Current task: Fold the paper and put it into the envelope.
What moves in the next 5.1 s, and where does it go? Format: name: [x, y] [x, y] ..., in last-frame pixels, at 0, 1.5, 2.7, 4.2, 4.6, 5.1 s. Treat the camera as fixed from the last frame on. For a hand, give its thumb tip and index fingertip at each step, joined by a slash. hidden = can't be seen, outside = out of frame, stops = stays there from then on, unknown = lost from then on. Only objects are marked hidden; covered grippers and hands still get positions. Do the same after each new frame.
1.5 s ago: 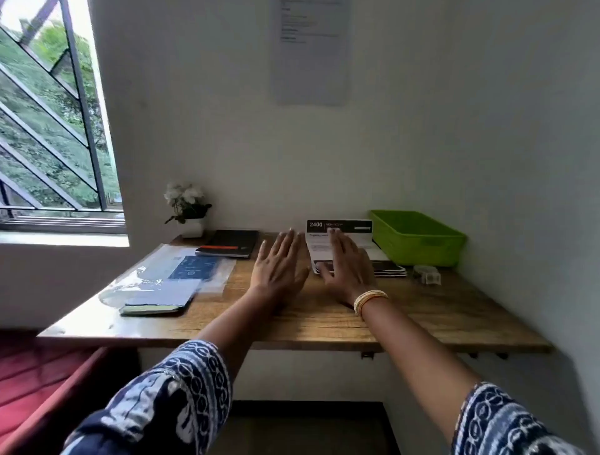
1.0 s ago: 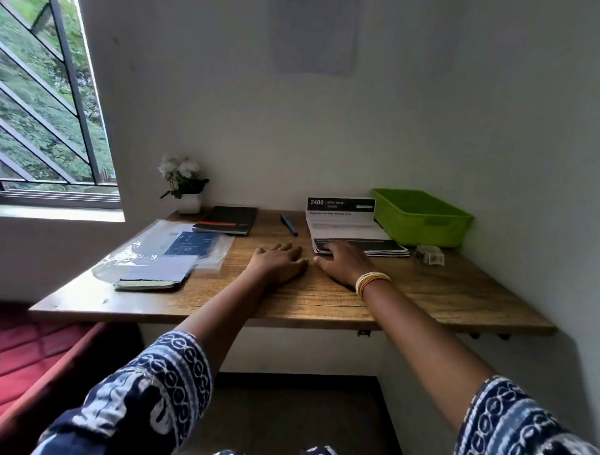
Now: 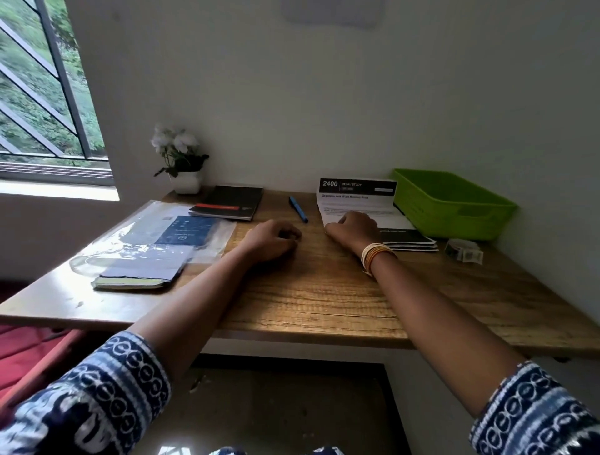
printed paper sheet: [366, 210] [308, 236] [331, 235] [305, 231] [319, 229] [321, 236]
left hand: [296, 240]/[303, 231] [258, 207]/[247, 201] [297, 232]/[287, 215] [295, 216]/[283, 200] [310, 235]/[317, 228] [310, 254]/[321, 241]
right hand: [322, 225]/[335, 232] [365, 244]/[349, 245] [311, 222]/[316, 225] [305, 208]/[308, 238] [325, 228]/[329, 228] [322, 236]/[342, 228]

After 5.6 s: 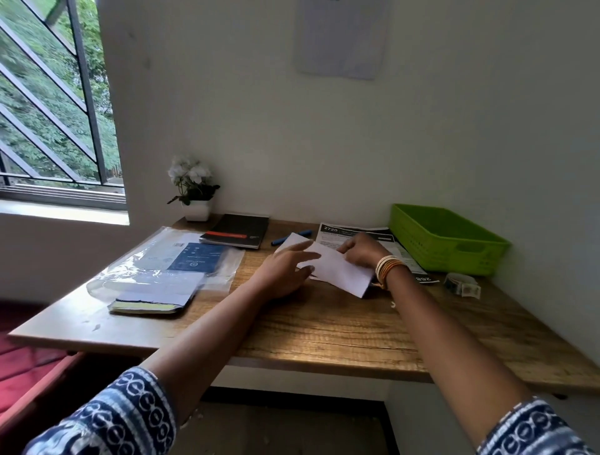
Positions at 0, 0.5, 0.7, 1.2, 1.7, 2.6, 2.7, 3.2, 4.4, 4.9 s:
white envelope: [165, 286] [165, 286] [165, 286] [165, 286] [165, 286] [165, 286] [165, 286] [165, 286] [154, 281] [158, 280]
left hand: [314, 269]/[325, 254] [318, 276]/[317, 258] [303, 274]/[300, 254] [276, 280]/[276, 253] [158, 298]/[159, 268] [125, 283]/[132, 265] [123, 282]/[131, 265] [117, 279]/[127, 261] [105, 274]/[106, 283] [109, 267]/[126, 281]
right hand: [346, 254]/[334, 255] [315, 271]/[320, 262] [332, 273]/[343, 258] [301, 274]/[305, 258] [195, 297]/[192, 282] [147, 304]/[150, 296] [146, 301]/[152, 297] [141, 305]/[147, 300] [150, 295]/[154, 284] [146, 298]/[155, 279]

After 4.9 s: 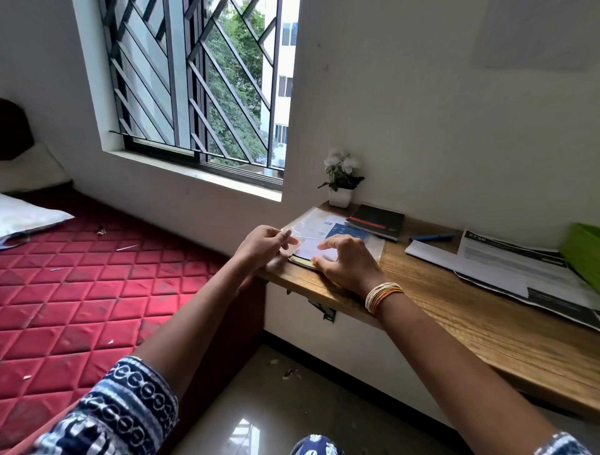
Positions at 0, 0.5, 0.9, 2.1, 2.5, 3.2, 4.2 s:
printed paper sheet: [461, 265] [461, 265] [461, 265] [461, 265] [461, 265] [475, 277] [461, 278]
white envelope: [311, 249] [310, 247] [325, 212] [362, 229] [343, 237] [352, 240] [346, 233]
left hand: [291, 229]/[299, 243] [291, 239]/[298, 236] [316, 211]/[310, 207] [338, 230]/[356, 209] [368, 253]/[368, 249] [400, 270]/[391, 256] [389, 257]/[386, 253]
right hand: [315, 258]/[319, 246] [315, 248]/[316, 249] [338, 183]/[335, 199] [426, 247]/[411, 240] [414, 272]/[383, 257] [440, 267]/[457, 258] [440, 274]/[423, 276]

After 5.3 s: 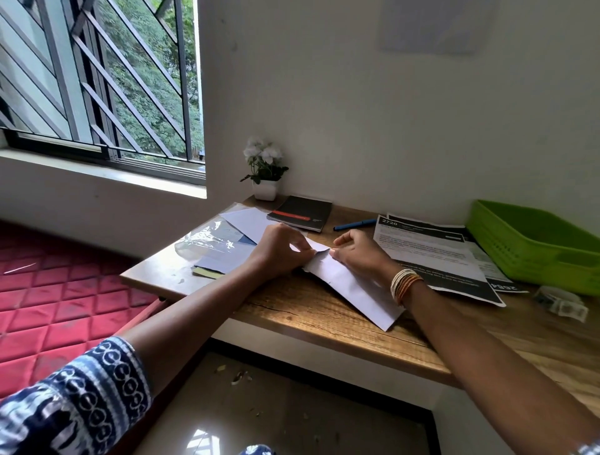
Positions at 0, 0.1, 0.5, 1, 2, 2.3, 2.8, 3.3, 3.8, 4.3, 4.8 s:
printed paper sheet: [352, 284] [341, 276] [321, 259] [321, 258] hidden hidden hidden hidden hidden hidden hidden
white envelope: [267, 231] [265, 229] [267, 229] [269, 229] [281, 234] [281, 231] [274, 240] [312, 230] stops
left hand: [312, 250]/[309, 249] [309, 249]/[306, 247] [312, 246]/[310, 246] [309, 246]/[306, 243] [323, 256]/[319, 253] [326, 256]/[320, 255] [320, 244]/[315, 255] [325, 268]/[331, 253] [315, 261]/[322, 253] [308, 260]/[323, 257] [313, 261]/[320, 253]
right hand: [328, 251]/[334, 249] [334, 257]/[342, 263] [340, 264]/[341, 262] [344, 258]/[337, 254] [328, 257]/[330, 243] [329, 249]/[324, 246] [344, 254]/[334, 245] [348, 252]/[342, 240] [341, 258]/[341, 250] [327, 265]/[324, 260] [338, 255]/[346, 253]

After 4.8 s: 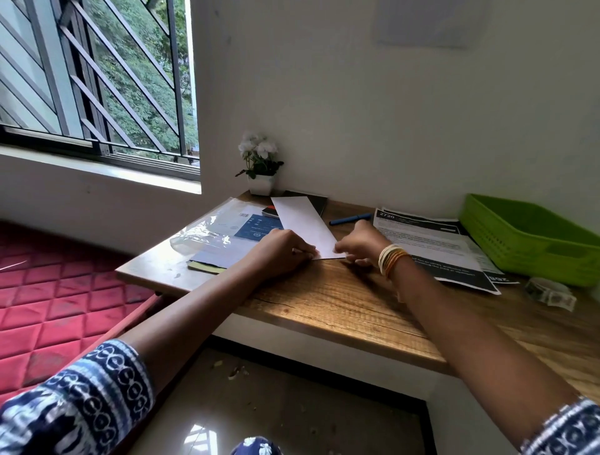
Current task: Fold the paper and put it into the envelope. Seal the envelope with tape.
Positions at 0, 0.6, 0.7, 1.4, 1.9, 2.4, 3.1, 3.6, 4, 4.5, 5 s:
white envelope: [307, 225] [312, 208] [317, 204] [325, 203] [380, 254] [379, 259] stops
small tape dispenser: [550, 294] [550, 294] [550, 294] [550, 294] [550, 294] [518, 276] [471, 250] [397, 226] [390, 230] [391, 230] [487, 282]
piece of tape: hidden hidden hidden hidden hidden hidden hidden hidden hidden [427, 208] [515, 240]
left hand: [309, 255]/[316, 247] [309, 233]/[313, 230] [301, 220]/[307, 221] [267, 208]/[272, 206] [309, 243]/[314, 233] [364, 242]/[352, 234] [406, 243]/[407, 242] [396, 230]/[392, 232] [391, 227]/[390, 226] [398, 238]/[390, 225] [488, 284]/[495, 279]
right hand: [333, 249]/[342, 247] [326, 216]/[326, 226] [331, 202]/[320, 223] [379, 216]/[381, 213] [441, 272]/[455, 265] [500, 273]/[503, 282] [463, 256]/[464, 240] [395, 218]/[399, 212] [395, 225]/[392, 217] [429, 211]/[430, 206] [515, 243]/[514, 241]

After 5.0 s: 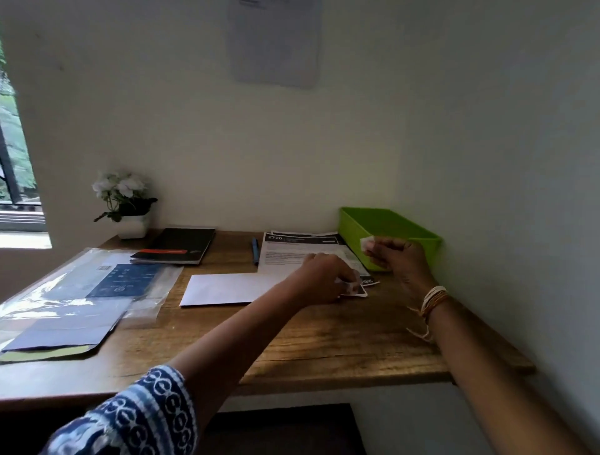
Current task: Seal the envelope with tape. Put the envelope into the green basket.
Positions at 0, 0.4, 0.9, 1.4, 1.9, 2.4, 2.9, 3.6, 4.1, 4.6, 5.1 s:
white envelope: [255, 288] [255, 288] [259, 286] [257, 288] [256, 287] [256, 286] [255, 278] [249, 275] [245, 247] [303, 231] [407, 219]
small tape dispenser: [352, 286] [384, 293] hidden hidden hidden hidden hidden hidden hidden [380, 291] [380, 291]
piece of tape: [367, 245] [372, 253] [324, 262] [315, 272] [315, 274] [318, 269] [311, 249] [312, 245] [286, 200] [306, 178] hidden
left hand: [354, 288]/[359, 281] [379, 291]/[381, 283] [305, 289]/[291, 264] [306, 291]/[295, 271] [306, 289]/[294, 270] [305, 288]/[286, 266] [305, 283]/[287, 254] [284, 249]/[272, 256] [261, 210]/[254, 221] [305, 212]/[297, 220] [380, 219]/[376, 219]
right hand: [368, 248]/[368, 245] [370, 255]/[372, 253] [323, 263]/[322, 261] [315, 273]/[314, 271] [333, 281]/[312, 269] [337, 274]/[317, 260] [306, 251]/[310, 252] [307, 254]/[305, 246] [289, 246]/[287, 246] [332, 220]/[330, 225] [406, 221]/[409, 223]

